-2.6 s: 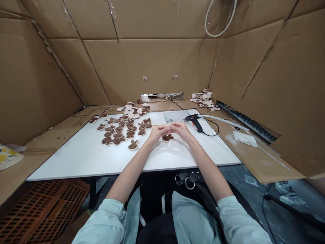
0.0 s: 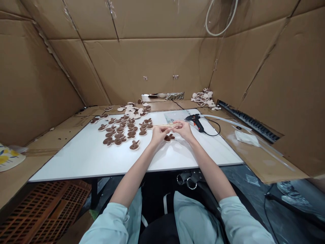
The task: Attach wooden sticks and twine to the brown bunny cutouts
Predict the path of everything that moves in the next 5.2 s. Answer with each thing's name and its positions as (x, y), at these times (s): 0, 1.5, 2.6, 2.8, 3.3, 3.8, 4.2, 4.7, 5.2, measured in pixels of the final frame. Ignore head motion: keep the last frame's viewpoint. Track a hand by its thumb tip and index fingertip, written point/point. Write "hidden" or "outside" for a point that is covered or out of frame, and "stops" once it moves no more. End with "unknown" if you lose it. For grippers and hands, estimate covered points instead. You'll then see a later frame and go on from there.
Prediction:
right hand: (171, 130)/(173, 124) (170, 129)/(170, 126) (173, 133)/(172, 134) (174, 133)/(172, 134) (171, 131)/(170, 131) (172, 130)/(170, 130) (171, 131)/(170, 130) (170, 131)/(171, 130) (171, 134)/(172, 134)

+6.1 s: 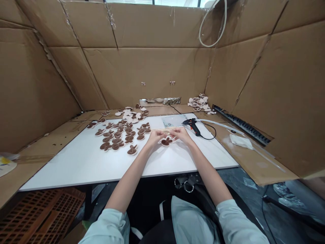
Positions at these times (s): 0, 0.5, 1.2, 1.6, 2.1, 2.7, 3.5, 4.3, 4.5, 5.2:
left hand: (168, 135)/(166, 138) (171, 137)/(171, 134) (170, 136)/(171, 137) (168, 136)/(169, 137) (168, 134)/(166, 129) (169, 136)/(166, 129) (168, 132)/(167, 130) stops

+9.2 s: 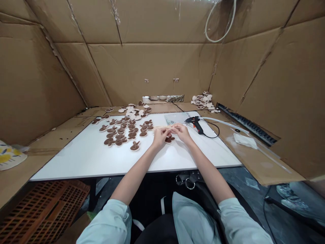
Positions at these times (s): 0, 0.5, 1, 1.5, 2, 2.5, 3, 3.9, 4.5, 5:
black hot glue gun: (196, 122) (196, 122) (196, 122) (196, 122) (196, 122) (196, 122) (196, 122) (196, 122) (195, 122) (199, 116)
piece of beige twine: (172, 129) (171, 129) (171, 128) (172, 129) (173, 128) (172, 128) (172, 129) (171, 132) (179, 135) (179, 135)
left hand: (172, 129)/(172, 132) (172, 128)/(172, 132) (171, 127)/(172, 130) (172, 128)/(173, 130) (172, 129)/(172, 131) (172, 129)/(171, 131) (172, 129)/(171, 131) (164, 131)/(164, 134) (172, 140)/(173, 141) (171, 143)/(174, 142)
right hand: (172, 128)/(172, 130) (172, 128)/(172, 130) (173, 124)/(172, 127) (173, 126)/(173, 129) (175, 124)/(175, 126) (174, 125)/(174, 128) (174, 126)/(174, 128) (170, 132)/(174, 142) (195, 125)/(202, 123) (196, 121)/(199, 119)

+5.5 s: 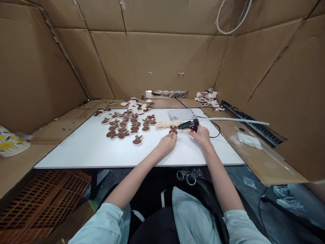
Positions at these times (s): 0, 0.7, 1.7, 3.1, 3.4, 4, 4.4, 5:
brown bunny cutout: (173, 131) (172, 130) (172, 131) (173, 131) (173, 131) (172, 127) (173, 125) (175, 124)
black hot glue gun: (191, 125) (189, 125) (188, 126) (200, 118) stops
piece of beige twine: (182, 131) (182, 131) (182, 131) (181, 125) (175, 124) stops
left hand: (173, 140)/(175, 137) (174, 139)/(175, 138) (174, 139)/(174, 138) (175, 124)/(175, 126) (176, 128)/(173, 126) (172, 131)/(171, 125) (174, 126)/(174, 122) (176, 127)/(176, 123)
right hand: (191, 132)/(193, 129) (191, 132)/(192, 129) (191, 131)/(193, 127) (187, 122)/(187, 122) (176, 122)/(177, 124) (179, 123)/(178, 123) (180, 124)/(180, 123) (179, 125)/(183, 125)

